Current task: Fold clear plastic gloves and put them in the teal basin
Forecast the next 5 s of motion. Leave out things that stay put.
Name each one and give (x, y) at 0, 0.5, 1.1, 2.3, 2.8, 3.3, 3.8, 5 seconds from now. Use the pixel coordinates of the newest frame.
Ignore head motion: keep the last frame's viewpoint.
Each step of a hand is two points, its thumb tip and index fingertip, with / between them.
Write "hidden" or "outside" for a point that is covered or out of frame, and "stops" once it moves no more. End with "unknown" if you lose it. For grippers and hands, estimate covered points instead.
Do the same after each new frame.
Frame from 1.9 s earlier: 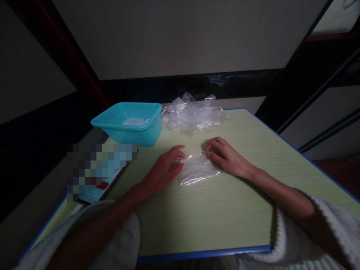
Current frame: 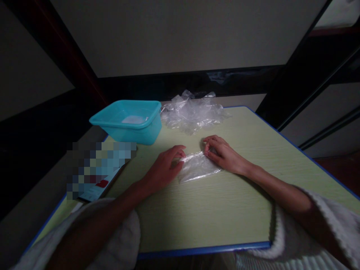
folded clear plastic glove: (199, 167) (193, 167) (193, 166) (197, 173) (197, 172) (195, 170) (196, 156) (200, 162)
left hand: (181, 162)/(187, 151) (181, 162)/(187, 151) (180, 158)/(183, 149) (204, 187)/(196, 161) (202, 192)/(195, 162) (199, 191)/(188, 163) (199, 188)/(197, 170) (175, 160)/(175, 158)
right hand: (206, 152)/(205, 154) (197, 174)/(194, 153) (197, 177)/(198, 150) (189, 189)/(191, 153) (188, 190)/(191, 153) unknown

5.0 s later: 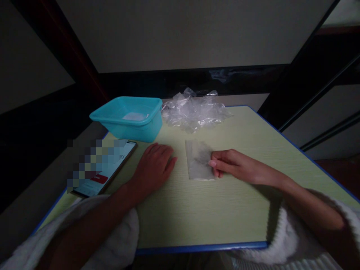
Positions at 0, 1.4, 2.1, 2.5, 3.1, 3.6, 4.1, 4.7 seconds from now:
folded clear plastic glove: (200, 160) (198, 155) stops
left hand: (175, 158)/(175, 156) (204, 214)/(208, 174) unknown
right hand: (207, 163)/(216, 176) (216, 164)/(214, 160) (220, 169)/(217, 172) (221, 177)/(216, 183) (220, 180)/(218, 187) (217, 169)/(210, 163) (217, 172)/(208, 157) (214, 169)/(205, 154)

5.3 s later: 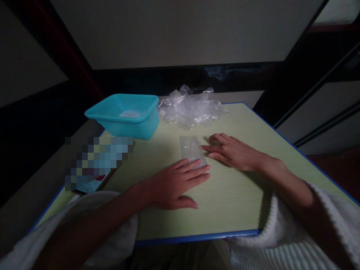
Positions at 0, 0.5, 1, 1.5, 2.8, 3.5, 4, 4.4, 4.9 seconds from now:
left hand: (199, 212)/(209, 176) (199, 211)/(209, 176) (199, 212)/(209, 176) (198, 211)/(212, 182) (190, 176)/(198, 158) (191, 166)/(196, 162) (192, 169)/(197, 164) (184, 169)/(192, 159) (184, 164)/(191, 163)
right hand: (208, 156)/(200, 149) (207, 155)/(199, 148) (209, 154)/(201, 146) (209, 172)/(208, 171) (209, 165)/(211, 169) (204, 174)/(204, 168) (202, 163)/(195, 160) (203, 162)/(196, 162) (203, 162)/(197, 163)

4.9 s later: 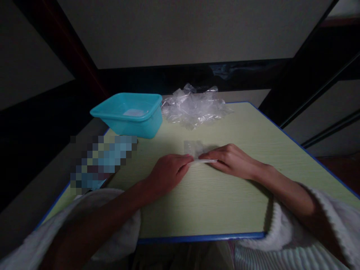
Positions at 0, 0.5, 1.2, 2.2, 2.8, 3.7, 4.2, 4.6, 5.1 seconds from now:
left hand: (187, 164)/(194, 163) (188, 157)/(187, 166) (180, 158)/(180, 145) (204, 189)/(202, 161) (204, 190)/(200, 160) (202, 185)/(198, 155) (191, 167)/(197, 155) (190, 153)/(189, 156) (185, 149)/(182, 152)
right hand: (206, 162)/(200, 163) (200, 154)/(213, 161) (203, 155)/(208, 145) (199, 164)/(193, 148) (195, 184)/(194, 150) (202, 166)/(193, 156) (202, 159)/(197, 158) (201, 153)/(203, 147) (198, 148)/(204, 136)

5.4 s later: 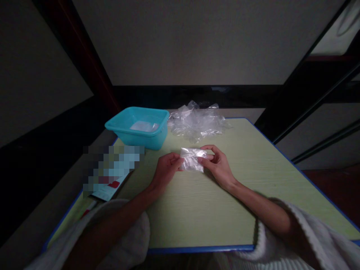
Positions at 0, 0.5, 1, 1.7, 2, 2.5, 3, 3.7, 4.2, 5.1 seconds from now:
folded clear plastic glove: (192, 160) (178, 148) (161, 136) (146, 103) (138, 109) (133, 119) (139, 124) (138, 126) (137, 126) (142, 126)
left hand: (187, 159)/(184, 162) (173, 149)/(169, 152) (156, 137)/(153, 139) (123, 128)/(123, 131) (125, 133)/(129, 135) (123, 132)/(128, 134) (125, 132)/(130, 134) (128, 135)/(133, 137) stops
right hand: (197, 158)/(202, 150) (184, 145)/(188, 141) (160, 135)/(169, 126) (150, 102)/(155, 96) (145, 108)/(142, 104) (143, 117)/(135, 117) (151, 131)/(136, 136) (153, 132)/(141, 142) (150, 134)/(137, 139) (147, 123)/(137, 125)

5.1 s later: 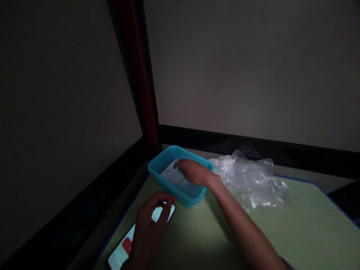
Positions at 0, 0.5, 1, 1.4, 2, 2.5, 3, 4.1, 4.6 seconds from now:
unfolded clear plastic glove: hidden hidden hidden hidden (254, 187) (262, 219) outside outside outside
right hand: (183, 170)/(172, 169) (181, 163)/(172, 162) (188, 174)/(180, 172) (210, 200)/(200, 197) (255, 199)/(251, 188) outside/(242, 256) outside outside/(256, 258) outside/(238, 248)

